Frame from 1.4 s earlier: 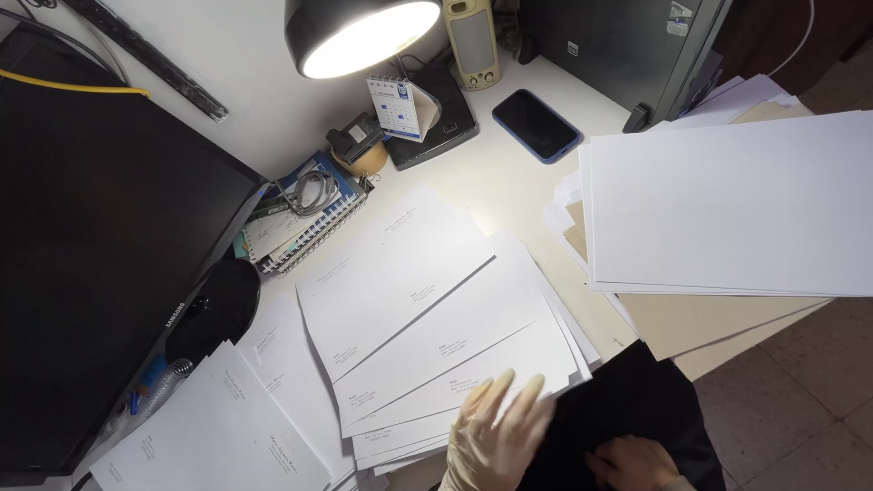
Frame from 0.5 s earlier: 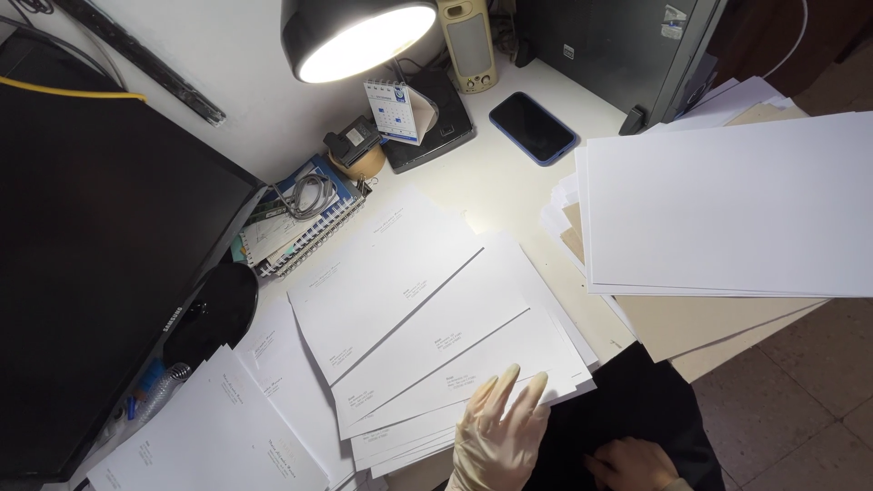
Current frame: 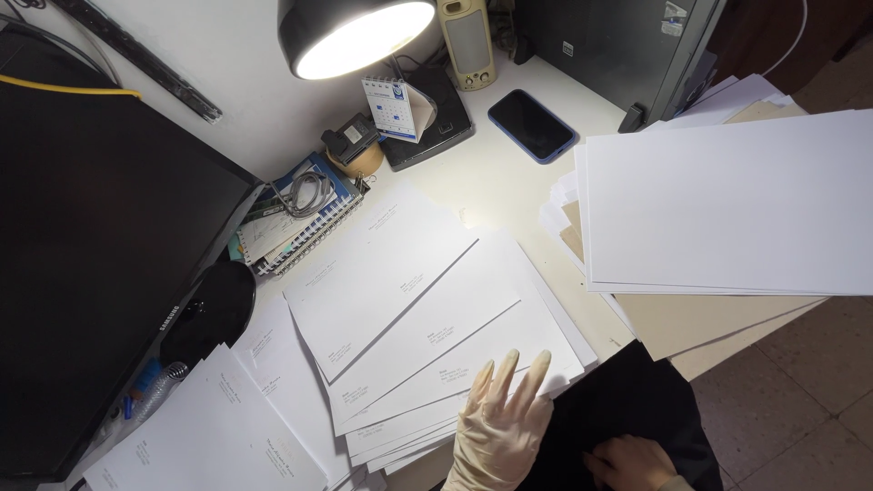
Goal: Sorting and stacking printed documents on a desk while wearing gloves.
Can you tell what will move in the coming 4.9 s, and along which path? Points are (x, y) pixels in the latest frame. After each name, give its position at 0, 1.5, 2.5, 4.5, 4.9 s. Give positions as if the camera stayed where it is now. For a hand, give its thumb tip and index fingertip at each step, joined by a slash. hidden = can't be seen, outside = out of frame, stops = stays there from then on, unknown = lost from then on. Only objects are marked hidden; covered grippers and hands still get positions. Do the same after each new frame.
batch of printed white sheets: (423, 325) (427, 333) (439, 323) (240, 471) (240, 471)
left hand: (548, 394)/(556, 376) (463, 385)/(446, 322) (387, 456)/(351, 424) (435, 441)/(392, 392) (506, 413)/(475, 372)
right hand: (582, 456)/(603, 487) (503, 449)/(490, 390) (502, 392)/(517, 392) unknown

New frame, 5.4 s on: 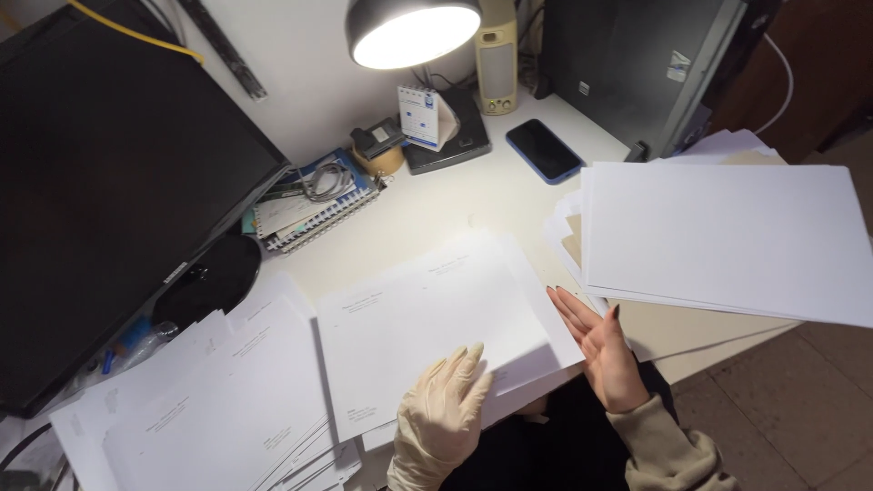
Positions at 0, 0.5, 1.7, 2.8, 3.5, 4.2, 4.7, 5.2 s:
batch of printed white sheets: (434, 334) (448, 340) (454, 338) (460, 335) (454, 336) (454, 336) (453, 337) (461, 332)
left hand: (488, 384)/(488, 358) (490, 393)/(484, 382) (514, 380)/(505, 374) (495, 385)/(499, 369) (508, 388)/(495, 399) (516, 386)/(508, 372) (521, 394)/(493, 399) (530, 389)/(530, 366)

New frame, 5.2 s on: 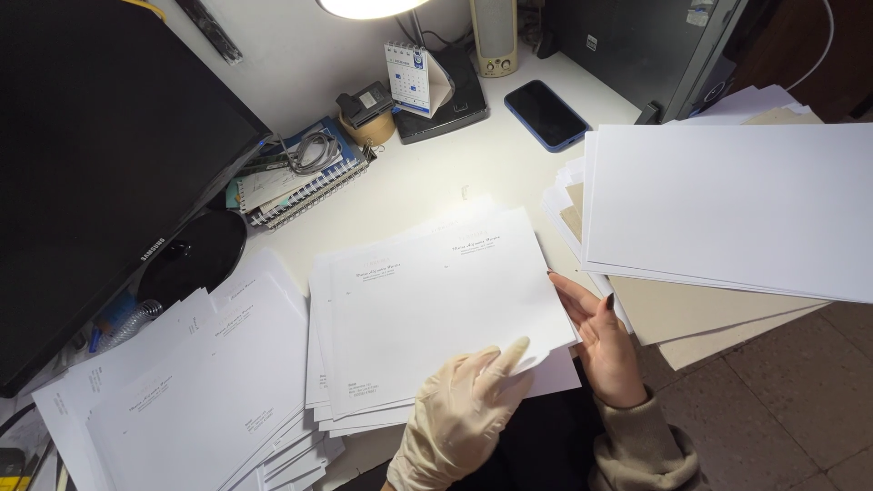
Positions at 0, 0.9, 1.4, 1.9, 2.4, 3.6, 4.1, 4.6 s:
batch of printed white sheets: (443, 311) (434, 299) (444, 307) (443, 303) (444, 307) (437, 339) (434, 335) (428, 335)
left hand: (521, 374)/(521, 349) (518, 362)/(510, 329) (518, 358)/(523, 348) (525, 360)/(517, 329) (532, 361)/(513, 340) (456, 387)/(464, 369) (342, 390)/(250, 342) (276, 360)/(235, 313)
right hand: (607, 297)/(548, 275) (608, 294)/(550, 272) (607, 295)/(551, 272) (608, 293)/(555, 269) (607, 295)/(555, 271) (578, 335)/(571, 308) (552, 326)/(544, 304) (517, 294)/(522, 268)

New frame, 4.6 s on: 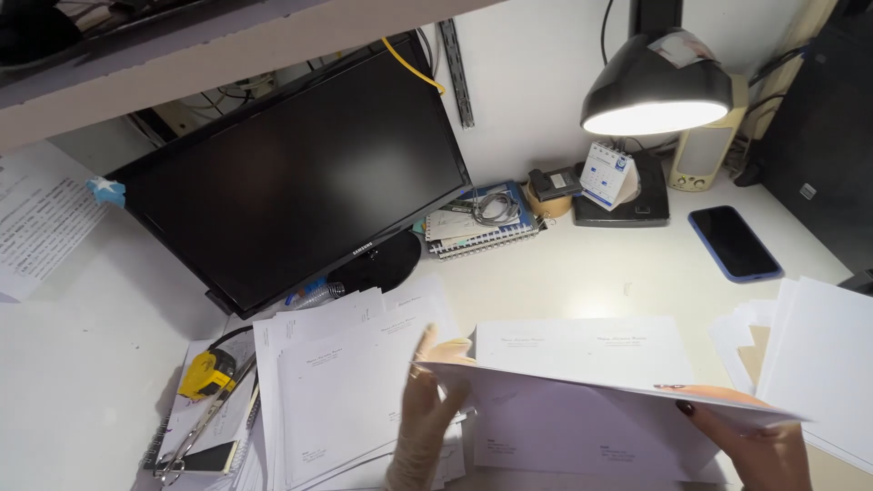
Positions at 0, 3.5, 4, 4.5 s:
batch of printed white sheets: (600, 416) (398, 339) stops
batch of printed white sheets: (580, 344) (614, 383) (602, 359) (586, 376)
left hand: (474, 384)/(436, 331) (667, 457)/(631, 460) (655, 428)/(665, 393) (629, 449)/(635, 448)

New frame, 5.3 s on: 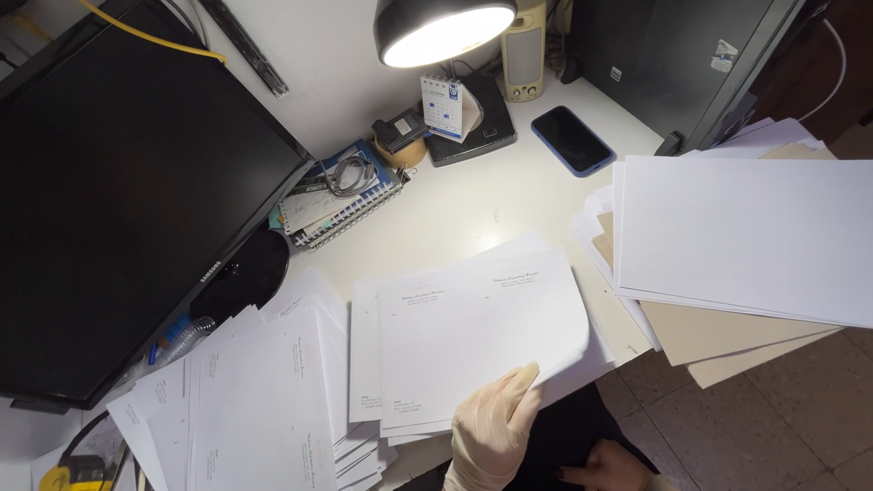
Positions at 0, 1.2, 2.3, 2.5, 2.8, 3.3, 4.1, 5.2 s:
batch of printed white sheets: (475, 341) (471, 323) (461, 319) (463, 320) (462, 319) (456, 317) (456, 315) (446, 315)
left hand: (524, 378)/(535, 381) (549, 385)/(542, 367) (560, 388)/(538, 406) (546, 379)/(542, 378) (557, 372)/(546, 362) (526, 363)/(547, 357) (558, 368)/(556, 381) (534, 374)/(528, 381)
right hand: (557, 474)/(597, 485) (551, 472)/outside (548, 473)/outside (547, 474)/outside (547, 475)/outside (547, 472)/(577, 490) (545, 475)/(589, 476) (521, 467)/(555, 486)

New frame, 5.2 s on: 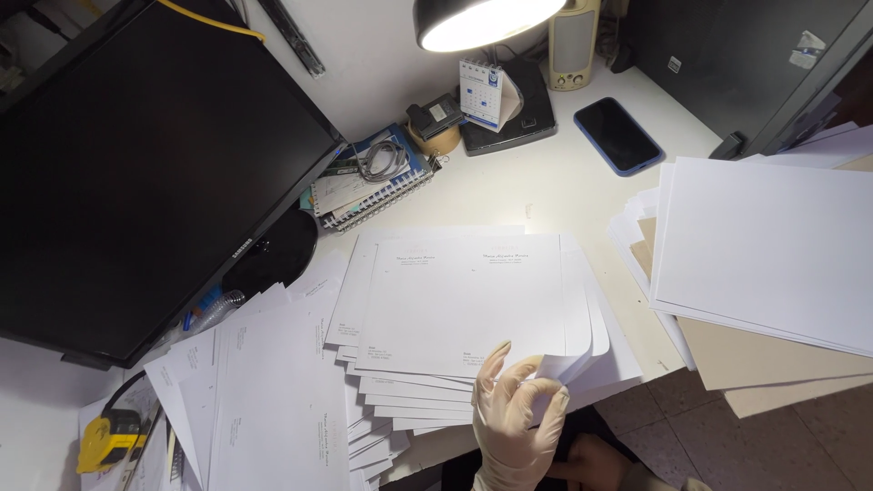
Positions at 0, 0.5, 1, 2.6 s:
batch of printed white sheets: (471, 314) (475, 308) (475, 323) (493, 384)
left hand: (559, 384)/(551, 391) (581, 412)/(558, 435) (555, 408)/(550, 398) (345, 428)/(384, 420)

